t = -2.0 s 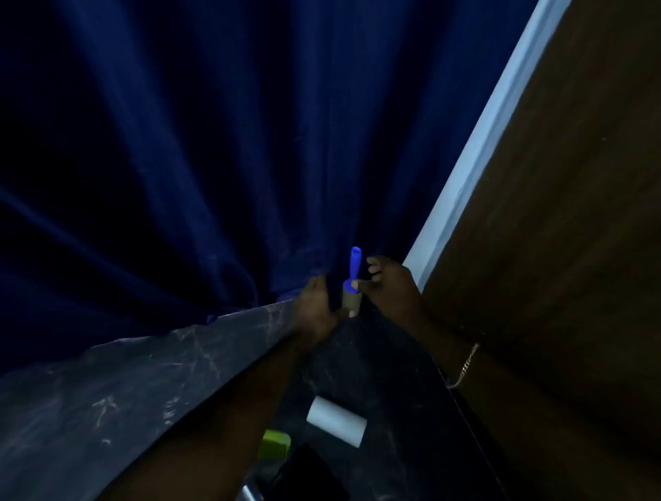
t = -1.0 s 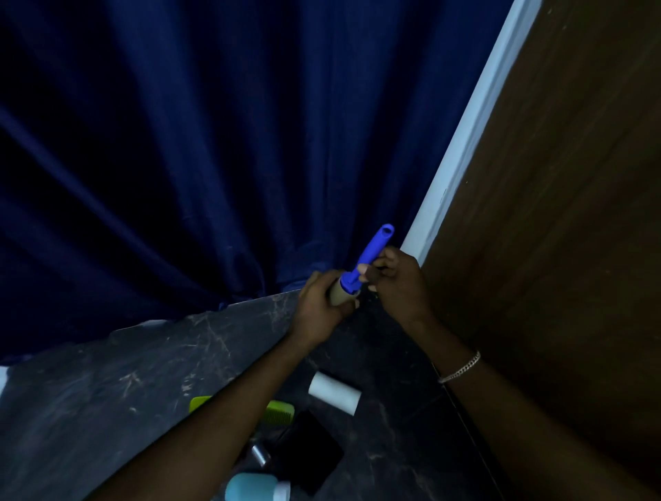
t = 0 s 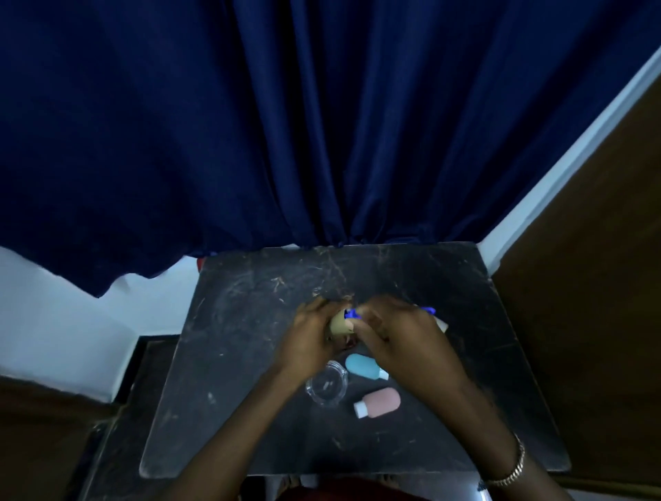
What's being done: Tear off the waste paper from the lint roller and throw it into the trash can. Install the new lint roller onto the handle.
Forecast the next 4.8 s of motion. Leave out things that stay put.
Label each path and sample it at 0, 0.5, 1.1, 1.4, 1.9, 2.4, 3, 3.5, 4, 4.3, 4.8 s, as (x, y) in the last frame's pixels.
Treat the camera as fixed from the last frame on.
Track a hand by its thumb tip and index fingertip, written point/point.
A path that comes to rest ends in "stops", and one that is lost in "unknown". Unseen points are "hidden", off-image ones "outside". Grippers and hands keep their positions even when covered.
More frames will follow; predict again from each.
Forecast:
blue lint roller handle: (354, 313) (310, 330) (282, 323) (244, 341) (128, 436) outside outside outside outside outside (227, 412)
used brown lint roll: (340, 323) (292, 332) (167, 349) (137, 381) outside outside outside outside outside hidden hidden
left hand: (348, 340)/(351, 307) (291, 347)/(295, 314) (175, 356)/(168, 336) (154, 396)/(133, 367) outside outside outside outside outside outside (184, 431)/(159, 399)
right hand: (355, 320)/(360, 322) (289, 354)/(305, 324) (274, 346)/(282, 324) (230, 363)/(249, 350) (109, 458)/(151, 453) outside outside outside outside outside (213, 423)/(227, 426)

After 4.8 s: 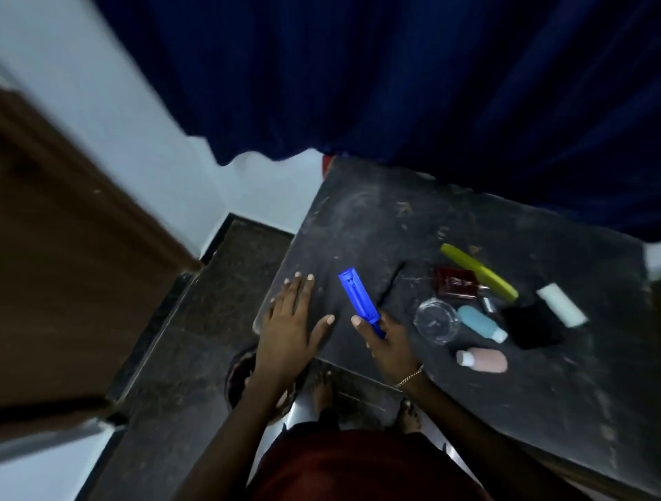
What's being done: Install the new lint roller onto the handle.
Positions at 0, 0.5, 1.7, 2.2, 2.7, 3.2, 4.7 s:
blue lint roller handle: (370, 313) (542, 340) outside outside (630, 324) (618, 314) outside
white lint roll: (562, 305) (562, 305) (574, 308) (604, 293) (572, 269) (592, 286) (639, 281)
left hand: (328, 314)/(305, 277) (488, 316)/(485, 277) (576, 311)/(585, 304) (596, 302)/(628, 283) (551, 269)/(602, 258) (573, 284)/(624, 275) (656, 292)/(650, 272)
right hand: (356, 318)/(363, 325) (530, 335)/(522, 356) (650, 356)/(640, 371) (654, 357)/outside (620, 329)/(625, 317) (597, 311)/(613, 274) outside

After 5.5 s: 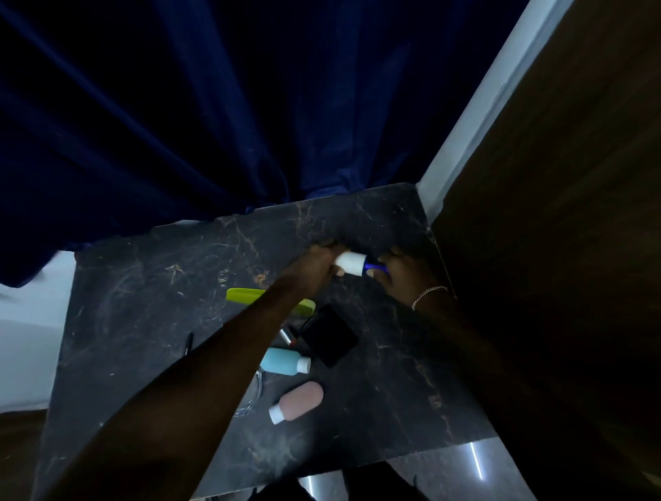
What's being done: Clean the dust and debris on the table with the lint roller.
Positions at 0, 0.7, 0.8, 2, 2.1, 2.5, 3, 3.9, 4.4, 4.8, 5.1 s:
blue lint roller handle: (370, 267) (416, 225) (414, 225) (349, 251) (337, 265) (370, 233) (377, 227) (386, 223) (364, 231) (329, 261) (361, 232)
white lint roll: (349, 262) (407, 205) (408, 205) (332, 237) (316, 254) (356, 215) (368, 208) (376, 204) (353, 213) (308, 250) (347, 214)
left hand: (339, 274)/(347, 251) (299, 265)/(290, 222) (288, 268)/(276, 226) (287, 285)/(269, 237) (289, 286)/(270, 238) (299, 279)/(277, 231) (299, 278)/(275, 232) (311, 275)/(287, 228) (300, 278)/(277, 234) (302, 281)/(279, 236) (299, 287)/(276, 244)
right hand: (373, 270)/(382, 263) (416, 236)/(425, 234) (413, 238)/(423, 235) (356, 264)/(366, 264) (347, 277)/(356, 274) (375, 247)/(382, 250) (380, 239)/(388, 243) (387, 234)/(395, 237) (368, 238)/(376, 245) (342, 271)/(351, 266) (364, 238)/(373, 244)

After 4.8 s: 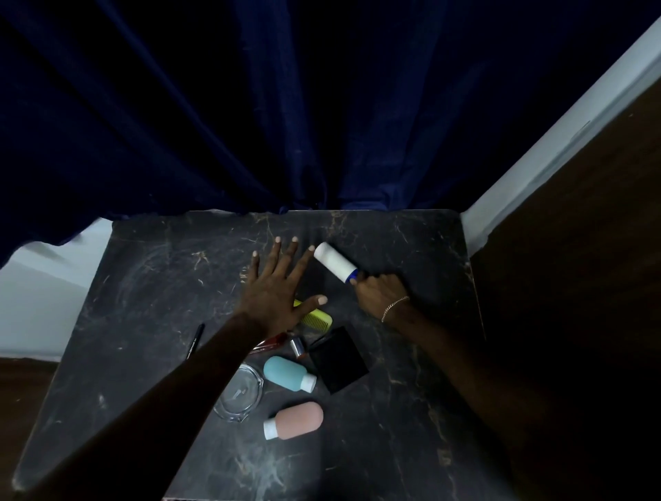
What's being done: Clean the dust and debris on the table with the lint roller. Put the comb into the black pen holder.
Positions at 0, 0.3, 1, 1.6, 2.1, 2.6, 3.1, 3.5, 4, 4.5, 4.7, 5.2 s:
blue lint roller handle: (354, 278) (394, 254) (354, 284) (366, 252) (411, 216) (415, 206) stops
white lint roll: (335, 261) (383, 232) (337, 268) (350, 254) (396, 228) (407, 225) stops
black mesh pen holder: (338, 359) (338, 359) (338, 359) (338, 359) (338, 359) (338, 359) (338, 359) (338, 359) (338, 361) (337, 359) (336, 360) (239, 360)
left hand: (324, 295)/(309, 244) (319, 302)/(304, 251) (322, 294)/(311, 245) (352, 269)/(354, 243) (404, 240)/(403, 221) (411, 236)/(409, 218) (392, 234)/(379, 192) (345, 273)/(334, 224) (324, 351)/(311, 364) (336, 358)/(322, 359) (330, 361)/(315, 367) (254, 392)/(229, 345)
right hand: (366, 290)/(377, 288) (395, 261)/(404, 268) (363, 297)/(375, 298) (372, 253)/(373, 242) (413, 214)/(418, 199) (414, 201)/(422, 194) (415, 213)/(424, 196) (398, 265)/(420, 239) (339, 362)/(356, 346) (340, 378)/(355, 355) (338, 397)/(353, 362) (243, 406)/(259, 362)

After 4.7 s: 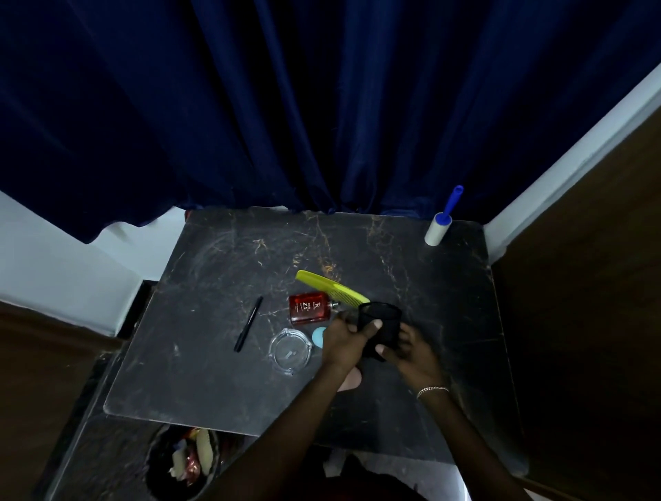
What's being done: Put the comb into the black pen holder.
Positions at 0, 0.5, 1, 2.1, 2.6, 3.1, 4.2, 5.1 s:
black mesh pen holder: (379, 326) (308, 313) (232, 323) (199, 252) stops
dark pen: (248, 323) (248, 323) (248, 323) (248, 323) (246, 329) (249, 335) (209, 224) (209, 237)
left hand: (379, 321)/(362, 329) (323, 333)/(299, 302) (246, 348)/(224, 311) (211, 267)/(193, 245) (210, 278)/(182, 272) (239, 337)/(236, 330) (189, 271)/(172, 257) (188, 269)/(169, 253)
right hand: (381, 354)/(393, 329) (312, 345)/(326, 313) (252, 345)/(257, 317) (243, 314)/(235, 307) (248, 315)/(237, 309) (244, 329)/(239, 320) (204, 229)/(206, 196) (214, 241)/(216, 235)

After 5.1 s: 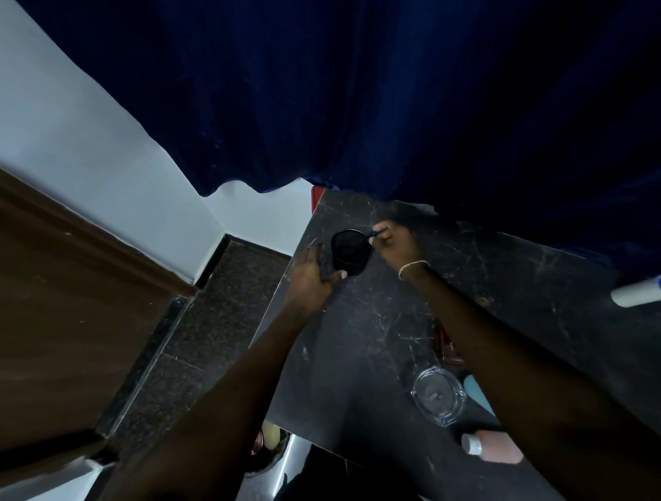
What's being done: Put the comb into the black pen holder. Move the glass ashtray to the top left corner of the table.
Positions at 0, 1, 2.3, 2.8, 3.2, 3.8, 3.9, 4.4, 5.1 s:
black mesh pen holder: (351, 252) (348, 208) stops
dark pen: (367, 237) (358, 199) stops
clear glass ashtray: (439, 396) (439, 396) (440, 395) (437, 393) (415, 374) (342, 292) (337, 283) (323, 254) (321, 253)
left hand: (347, 274)/(322, 246) (344, 223)/(344, 201) (423, 386)/(419, 364) (419, 393)/(420, 383) (391, 376)/(394, 373) (324, 295)/(321, 289) (318, 284)/(316, 279) (309, 256)/(303, 249) (304, 257)/(299, 258)
right hand: (373, 243)/(373, 236) (354, 226)/(369, 205) (471, 405)/(468, 397) (462, 411)/(467, 401) (442, 386)/(446, 371) (357, 300)/(362, 290) (348, 290)/(354, 282) (332, 256)/(339, 253) (340, 272)/(347, 269)

